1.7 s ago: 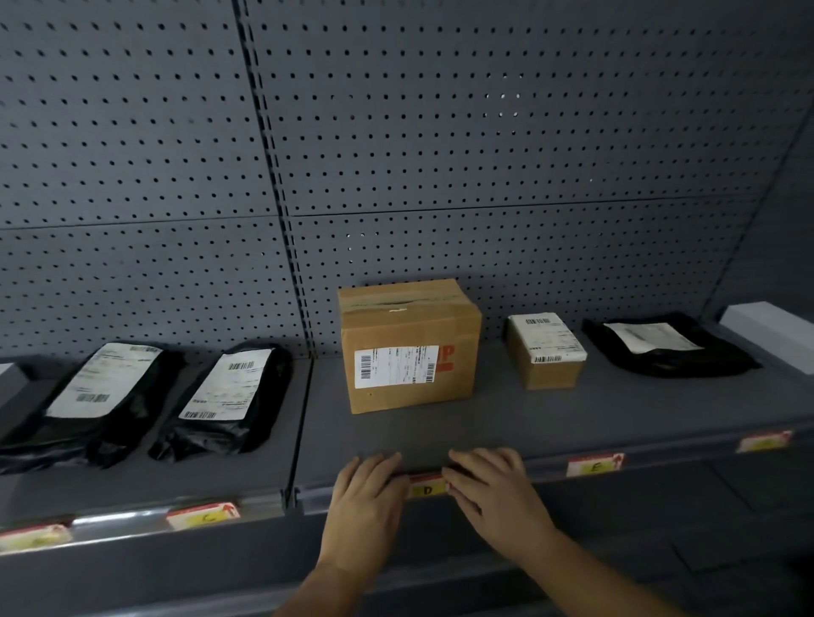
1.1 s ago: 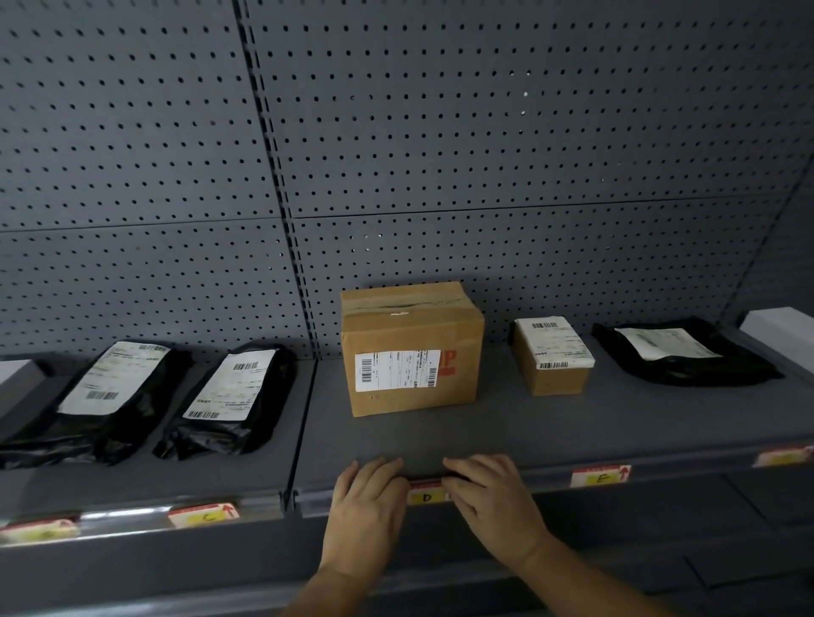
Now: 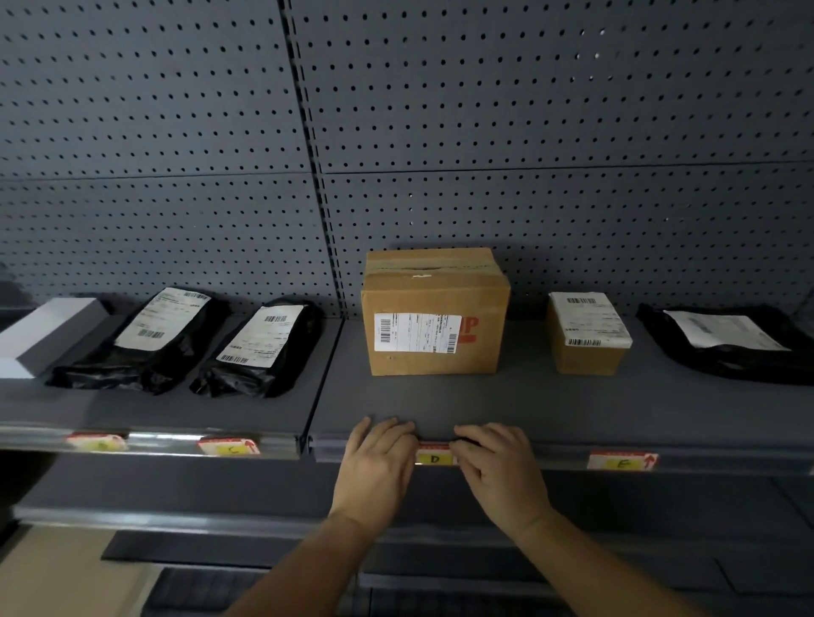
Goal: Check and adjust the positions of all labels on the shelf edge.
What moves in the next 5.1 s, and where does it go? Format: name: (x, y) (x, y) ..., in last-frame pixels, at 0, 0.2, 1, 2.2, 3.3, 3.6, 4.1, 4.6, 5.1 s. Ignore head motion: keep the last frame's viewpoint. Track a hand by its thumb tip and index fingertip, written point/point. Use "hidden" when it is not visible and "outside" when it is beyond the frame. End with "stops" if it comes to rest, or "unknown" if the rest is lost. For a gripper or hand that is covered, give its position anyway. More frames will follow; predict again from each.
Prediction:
red and yellow label C: (229, 447) (229, 447) (224, 450) (227, 449) (214, 446) (217, 448) (214, 449) (210, 450) (183, 448)
left hand: (410, 453)/(415, 450) (404, 457)/(408, 451) (185, 453)/(199, 444) (203, 452)/(206, 445) (197, 440)/(196, 440) (198, 442)/(198, 444) (201, 446)/(200, 449) (193, 440)/(199, 448) (131, 439)/(134, 430)
right hand: (460, 460)/(452, 452) (448, 454)/(444, 451) (233, 452)/(232, 446) (239, 441)/(240, 447) (235, 439)/(234, 446) (242, 438)/(240, 446) (237, 441)/(238, 453) (237, 439)/(238, 448) (183, 443)/(184, 435)

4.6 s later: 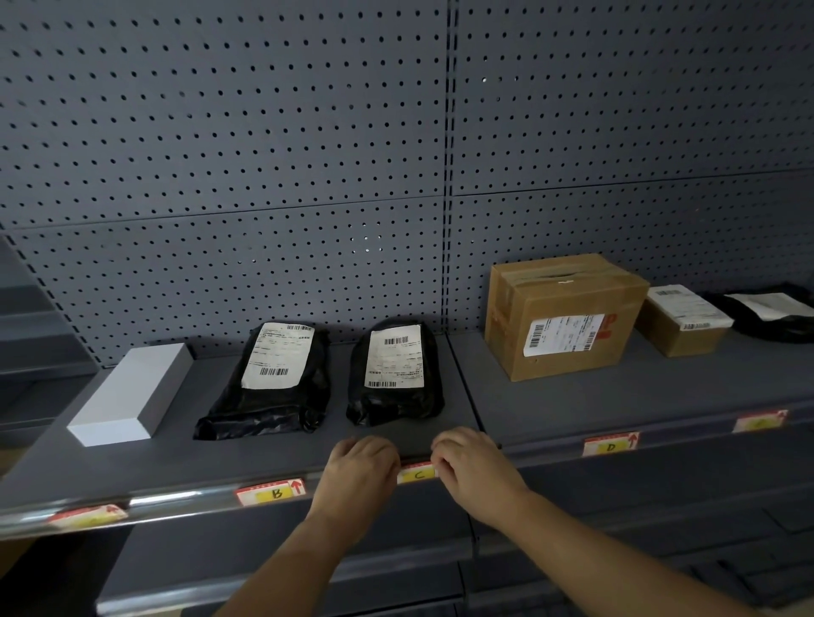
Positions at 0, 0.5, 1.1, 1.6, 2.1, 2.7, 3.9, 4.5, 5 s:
red and yellow label C: (416, 473) (400, 471) (416, 473) stops
left hand: (392, 466)/(393, 475) (332, 476)/(334, 467) (236, 501)/(236, 500) (240, 492)/(238, 497) (239, 491)/(238, 493) (239, 491)/(242, 496) (235, 482)/(243, 485) (56, 550)/(58, 523) (42, 523)/(55, 518)
right hand: (437, 457)/(436, 467) (387, 471)/(385, 462) (288, 480)/(290, 477) (293, 476)/(292, 483) (292, 475)/(292, 483) (292, 476)/(291, 485) (295, 476)/(292, 481) (102, 517)/(112, 507) (87, 506)/(94, 511)

